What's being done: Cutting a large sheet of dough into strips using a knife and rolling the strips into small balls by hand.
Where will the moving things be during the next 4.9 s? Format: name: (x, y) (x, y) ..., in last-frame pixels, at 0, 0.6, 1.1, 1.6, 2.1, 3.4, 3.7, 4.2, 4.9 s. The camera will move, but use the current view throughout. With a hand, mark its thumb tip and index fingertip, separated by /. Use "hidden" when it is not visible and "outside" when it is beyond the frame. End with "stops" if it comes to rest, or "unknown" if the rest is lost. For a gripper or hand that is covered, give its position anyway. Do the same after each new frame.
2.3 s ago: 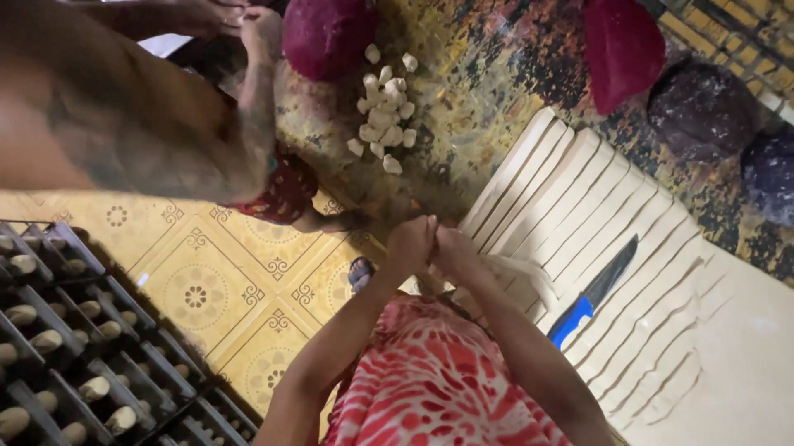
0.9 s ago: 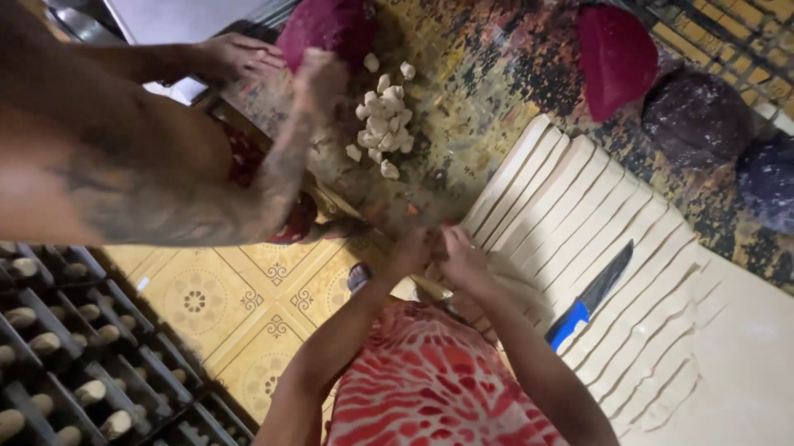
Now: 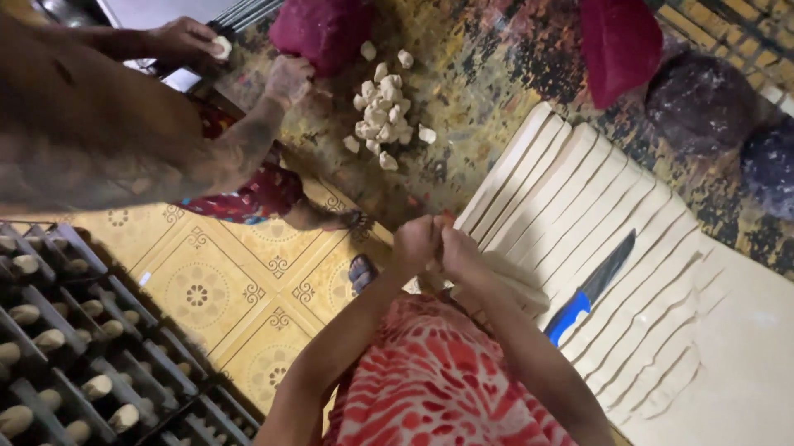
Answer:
pale dough strip: (494, 273) (489, 259) (478, 259) (479, 262) (468, 251) (463, 212) (462, 247) (437, 235) (445, 244)
left hand: (443, 223)/(429, 238) (442, 234)/(437, 238) (428, 184)/(415, 177) (439, 216)/(427, 231) (443, 235)/(440, 220) (431, 183)/(412, 173) (455, 223)/(452, 236) (440, 191)/(426, 183) (440, 205)/(431, 221)
right hand: (439, 246)/(439, 245) (449, 253)/(438, 225) (426, 236)/(432, 231) (448, 246)/(444, 243) (439, 236)/(439, 219) (459, 228)/(465, 194) (467, 259)/(459, 232) (429, 236)/(439, 238) (442, 253)/(441, 248)

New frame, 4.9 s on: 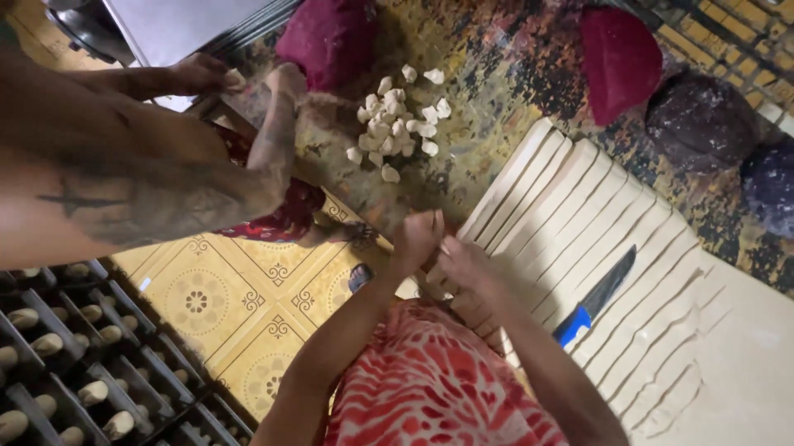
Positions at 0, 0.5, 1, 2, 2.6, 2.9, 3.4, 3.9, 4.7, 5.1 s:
pale dough strip: (447, 251) (445, 249) (434, 243) (471, 225) (440, 253) (455, 236) (443, 259) (437, 253) (448, 244) (442, 254)
left hand: (442, 212)/(432, 228) (438, 236)/(433, 240) (430, 193)/(415, 184) (442, 214)/(428, 188) (440, 206)/(430, 221) (445, 225)/(437, 200) (442, 231)/(429, 244) (442, 258)/(439, 248) (434, 201)/(419, 176) (435, 250)/(438, 239)
right hand: (443, 260)/(442, 255) (445, 259)/(437, 233) (424, 250)/(423, 238) (440, 221)/(448, 215) (440, 268)/(438, 261) (441, 222)/(429, 239) (449, 267)/(448, 266) (435, 268)/(434, 246) (443, 254)/(442, 248) (437, 261)/(443, 241)

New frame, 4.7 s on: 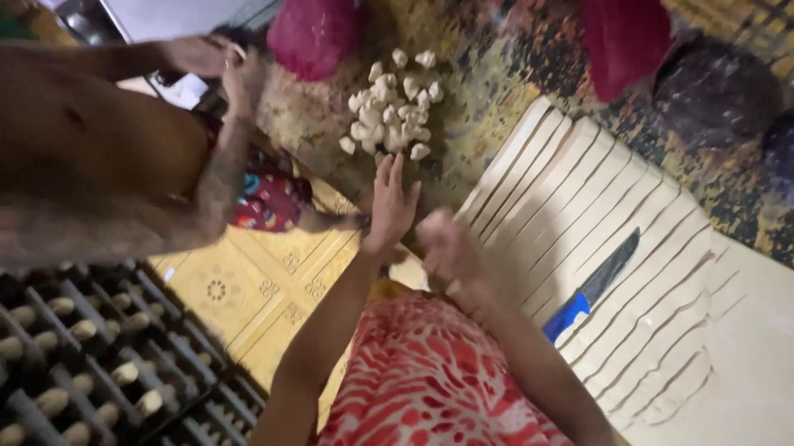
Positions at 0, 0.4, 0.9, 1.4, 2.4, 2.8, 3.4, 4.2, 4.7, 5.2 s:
pale dough strip: (496, 170) (496, 170) (496, 170) (496, 170) (415, 194) (436, 239) (482, 225) (482, 225) (483, 230) (488, 229)
pile of small dough pieces: (391, 109) (391, 109) (392, 97) (392, 67) stops
left hand: (417, 187)/(402, 162) (424, 236)/(428, 225) (385, 111)/(354, 101) (429, 115)/(436, 96) (367, 234)/(357, 222) (368, 222)/(372, 215) (384, 219)/(376, 240) (387, 217)/(381, 234) (387, 193)/(373, 163) (392, 212)/(386, 232)
right hand: (426, 240)/(426, 234) (425, 247)/(433, 227) (406, 107)/(426, 96) (451, 168)/(460, 155) (450, 218)/(463, 213) (479, 246)/(491, 226) (381, 251)/(389, 246) (383, 250)/(388, 228) (381, 212)/(392, 214) (394, 246)/(400, 246)

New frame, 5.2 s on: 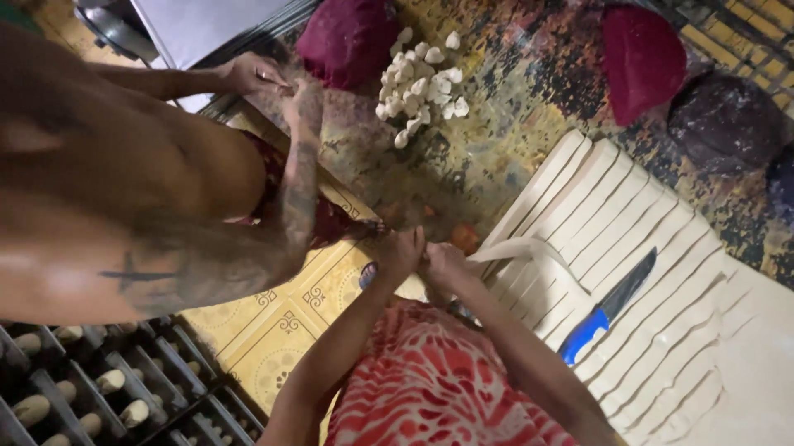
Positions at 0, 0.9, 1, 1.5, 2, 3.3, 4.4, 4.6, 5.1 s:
pale dough strip: (512, 248) (516, 250) (515, 243) (518, 254) (516, 253) (523, 267) (522, 277) (512, 275) (515, 278)
left hand: (420, 228)/(412, 248) (425, 242)/(428, 241) (425, 230)/(422, 247) (420, 196)/(408, 192) (433, 228)/(422, 245) (439, 231)/(435, 229) (436, 226)/(426, 242) (425, 197)/(416, 202) (441, 229)/(431, 246)
right hand: (424, 262)/(428, 262) (427, 259)/(435, 235) (422, 264)/(432, 242) (418, 252)/(428, 245) (433, 260)/(437, 257) (440, 251)/(435, 230) (445, 261)/(443, 257) (422, 267)/(425, 263) (436, 259)/(439, 253)

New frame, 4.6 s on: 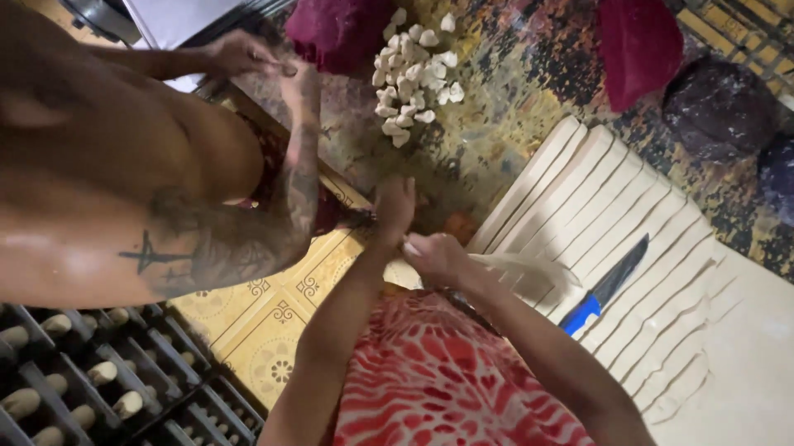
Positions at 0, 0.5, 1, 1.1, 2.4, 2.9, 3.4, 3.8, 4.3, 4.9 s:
pale dough strip: (506, 263) (510, 265) (506, 272) (502, 271) (493, 263) (492, 262) (484, 260) (482, 257) (484, 258) (466, 246)
left hand: (420, 184)/(410, 189) (435, 217)/(425, 234) (435, 228)/(435, 221) (431, 229)/(430, 236) (427, 207)/(418, 188) (414, 186)/(410, 199) (428, 218)/(420, 234) (412, 172)/(400, 170) (434, 214)/(424, 231) (430, 219)/(427, 222)
right hand: (416, 255)/(419, 251) (430, 247)/(433, 241) (427, 242)/(437, 221) (429, 252)/(432, 226) (428, 223)/(436, 215) (417, 248)/(421, 246) (440, 250)/(427, 227) (419, 231)/(428, 230) (443, 244)/(441, 241) (422, 244)/(429, 222)

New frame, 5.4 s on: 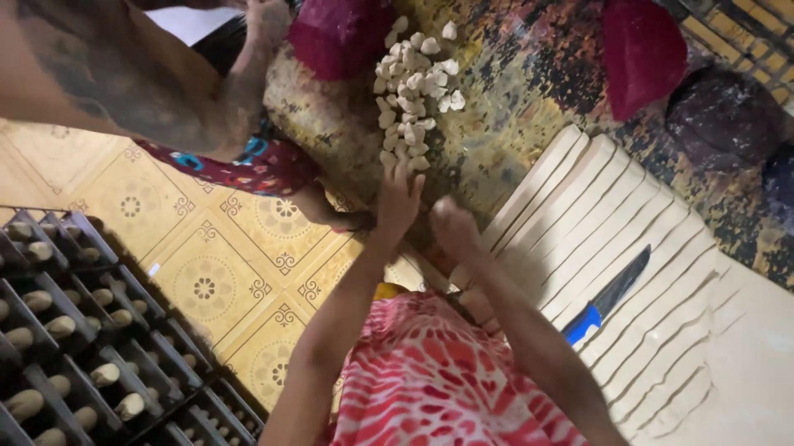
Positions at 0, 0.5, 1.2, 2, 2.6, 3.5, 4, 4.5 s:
pale dough strip: (453, 225) (444, 251) (446, 246) (447, 218) (429, 248) (432, 251) stops
left hand: (421, 179)/(409, 173) (428, 218)/(417, 235) (433, 245)/(427, 245) (417, 206)/(409, 176) (423, 211)/(416, 226) (424, 216)/(417, 231) (433, 249)/(430, 248) (434, 218)/(420, 235)
right hand: (432, 223)/(440, 216) (419, 254)/(428, 245) (427, 259)/(429, 227) (421, 227)/(432, 203) (416, 262)/(419, 257) (420, 268)/(425, 264) (419, 264)/(426, 243) (428, 263)/(439, 261)

